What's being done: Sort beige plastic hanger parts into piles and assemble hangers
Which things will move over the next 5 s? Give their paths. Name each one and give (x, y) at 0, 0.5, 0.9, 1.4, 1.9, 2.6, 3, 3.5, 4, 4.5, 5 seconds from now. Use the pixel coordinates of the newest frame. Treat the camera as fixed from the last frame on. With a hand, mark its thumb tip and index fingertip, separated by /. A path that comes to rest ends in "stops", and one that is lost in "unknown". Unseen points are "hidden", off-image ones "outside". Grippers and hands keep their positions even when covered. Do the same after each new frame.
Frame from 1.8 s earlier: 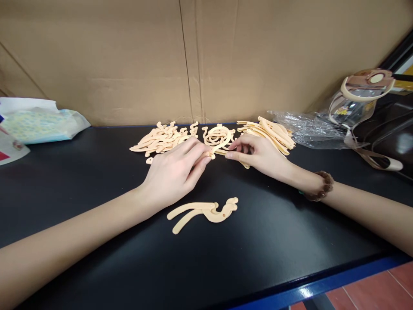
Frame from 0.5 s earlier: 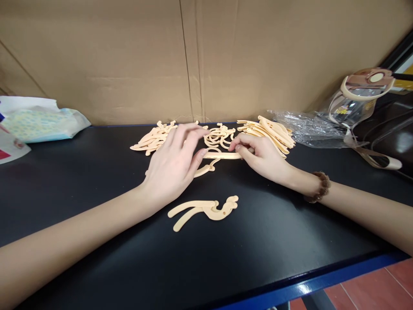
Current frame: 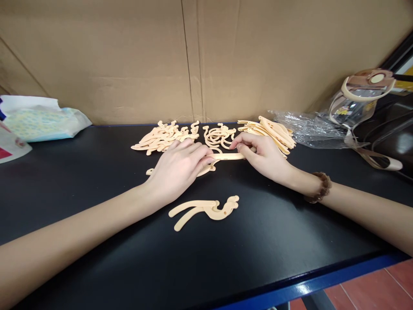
beige hanger arm with hook: (206, 170) (206, 170) (206, 170) (205, 168) (199, 168) (204, 156) (209, 168) (200, 152) (204, 152) (201, 174) (200, 176)
beige curved hanger arm: (228, 157) (230, 142) (251, 141) (251, 136) (228, 152) (231, 159) (231, 160) (232, 161) (234, 165) stops
left hand: (213, 158)/(207, 162) (203, 147)/(203, 151) (213, 157)/(211, 161) (217, 169)/(205, 158) (214, 157)/(198, 166) (209, 167)/(199, 167) (220, 177)/(207, 169) (212, 158)/(207, 156) (212, 161)/(214, 157) (218, 165)/(221, 173) (219, 166)/(221, 177)
right hand: (238, 146)/(232, 151) (253, 123)/(240, 122) (250, 146)/(231, 147) (241, 147)/(241, 149) (227, 156)/(225, 151) (228, 164)/(229, 161) (226, 166)/(228, 161) (224, 168)/(229, 163) (223, 175)/(230, 169) stops

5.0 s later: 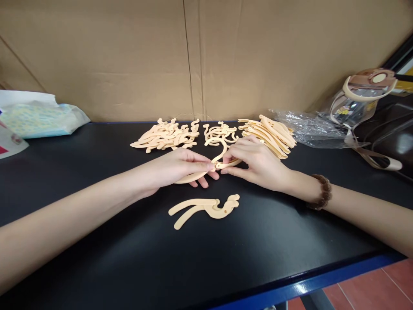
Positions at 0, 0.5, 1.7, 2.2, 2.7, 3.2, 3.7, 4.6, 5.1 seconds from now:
beige hanger arm with hook: (200, 174) (201, 175) (201, 176) (200, 176) (199, 176) (200, 177) (202, 176) (213, 161) (212, 162)
beige curved hanger arm: (232, 164) (233, 164) (235, 168) (235, 170) (235, 171) (235, 170) (237, 169) (237, 165) (236, 156)
left hand: (220, 165)/(221, 175) (221, 168)/(222, 178) (222, 169)/(220, 178) (225, 171)/(222, 178) (222, 168)/(220, 178) (221, 170)/(221, 180) (222, 169)/(220, 179) (221, 166)/(214, 176) (216, 168)/(221, 157)
right hand: (223, 170)/(228, 167) (223, 171)/(227, 169) (224, 174)/(230, 174) (226, 176)/(229, 175) (226, 177)/(228, 177) (224, 176)/(226, 176) (222, 178)/(225, 175) (218, 171)/(223, 166) (227, 155)/(230, 151)

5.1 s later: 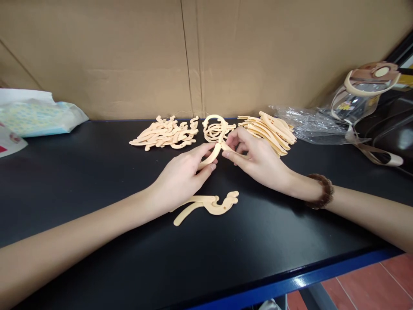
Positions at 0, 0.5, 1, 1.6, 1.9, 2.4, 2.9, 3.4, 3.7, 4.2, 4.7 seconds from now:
beige hanger arm with hook: (210, 158) (213, 157) (207, 161) (202, 166) (201, 167) (203, 167) (202, 166) (202, 167) (220, 164) (214, 162) (216, 160)
beige curved hanger arm: (235, 152) (236, 142) (283, 157) hidden hidden hidden hidden hidden hidden hidden hidden
beige notched hanger extension: (203, 199) (203, 199) (203, 199) (203, 199) (203, 199) (210, 199) (218, 200) (227, 200) (208, 178) (216, 182) (195, 192)
left hand: (215, 164)/(220, 154) (214, 163)/(220, 155) (215, 163)/(221, 164) (217, 160)/(219, 164) (217, 158)/(216, 170) outside/(282, 224) (212, 209)/(258, 202) (232, 193)/(260, 183) (220, 174)/(239, 163) (223, 165)/(220, 174) (222, 159)/(195, 186)
right hand: (225, 152)/(228, 147) (229, 147)/(231, 137) (225, 160)/(218, 155) (222, 162)/(220, 161) (221, 165)/(220, 164) stops

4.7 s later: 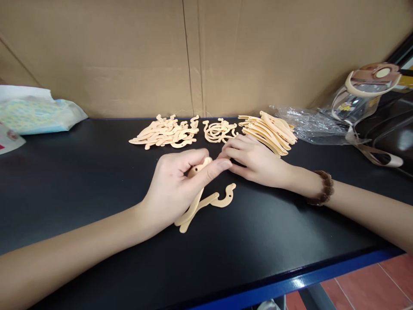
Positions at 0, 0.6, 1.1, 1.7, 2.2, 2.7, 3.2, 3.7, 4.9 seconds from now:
beige hanger arm with hook: (217, 159) (207, 166) (209, 163) (217, 150) (218, 148) (218, 153) stops
beige notched hanger extension: (196, 191) (183, 147) (195, 142) (189, 141) (189, 139) (186, 146) (186, 145) (187, 151) (188, 152)
left hand: (224, 159)/(196, 185) (199, 148)/(191, 156) (198, 146)/(193, 151) (187, 142)/(184, 153) (187, 133)/(176, 151) (198, 142)/(181, 156) (196, 140)/(187, 149) (209, 153)/(182, 160) (208, 155)/(187, 163)
right hand: (223, 165)/(220, 163) (224, 165)/(221, 165) (223, 162)/(222, 163) (228, 155)/(230, 154) (227, 154)/(238, 151) (226, 158)/(235, 156) stops

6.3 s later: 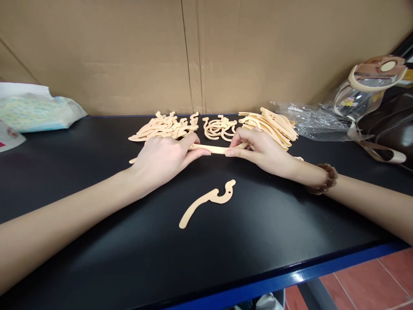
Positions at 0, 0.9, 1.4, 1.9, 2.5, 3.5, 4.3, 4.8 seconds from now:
beige hanger arm with hook: (218, 150) (220, 153) (219, 142) (219, 143) (219, 145) (218, 154) (218, 159) (218, 158)
beige notched hanger extension: (133, 160) (137, 152) (195, 136) (192, 136) (177, 110) (193, 131) (204, 143) (216, 150)
left hand: (206, 152)/(191, 144) (207, 154)/(201, 137) (197, 141)/(200, 135) (194, 138)/(200, 131) (191, 138)/(201, 138) (194, 141)/(201, 132) (206, 157)/(212, 144) (208, 161)/(215, 151)
right hand: (225, 153)/(235, 153) (227, 156)/(235, 156) (227, 147)/(238, 147) (227, 148)/(237, 148) (226, 150)/(236, 151) (224, 157)/(234, 155) (222, 163)/(231, 158) (222, 163)/(229, 158)

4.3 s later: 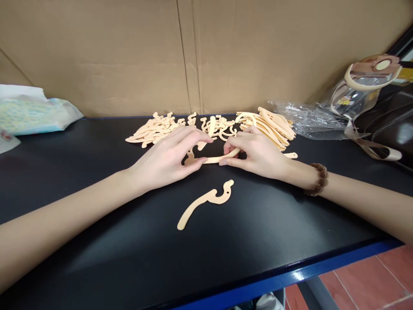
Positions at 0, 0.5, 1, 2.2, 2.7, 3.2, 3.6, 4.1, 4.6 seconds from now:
beige hanger arm with hook: (216, 159) (216, 159) (217, 156) (222, 144) (214, 149) (210, 165) (211, 162) (201, 168) (202, 168)
beige curved hanger arm: (289, 155) (290, 157) (289, 156) (248, 140) (244, 147) (271, 136) (241, 148) (211, 160) (209, 166)
beige notched hanger extension: (202, 144) (214, 150) (213, 150) hidden hidden hidden hidden hidden hidden
left hand: (204, 157)/(209, 144) (206, 162)/(213, 152) (205, 160)/(212, 151) (193, 150)/(211, 150) (189, 145)/(208, 145) (215, 178)/(214, 158) (212, 169)/(201, 166) (209, 170)/(204, 160) (208, 167)/(194, 167)
right hand: (220, 164)/(229, 158) (220, 164)/(228, 159) (221, 160)/(227, 151) (236, 138)/(235, 123) (230, 149)/(230, 150) (228, 162)/(226, 166) (227, 161)/(224, 164) (224, 165)/(223, 165) (223, 170)/(222, 169)

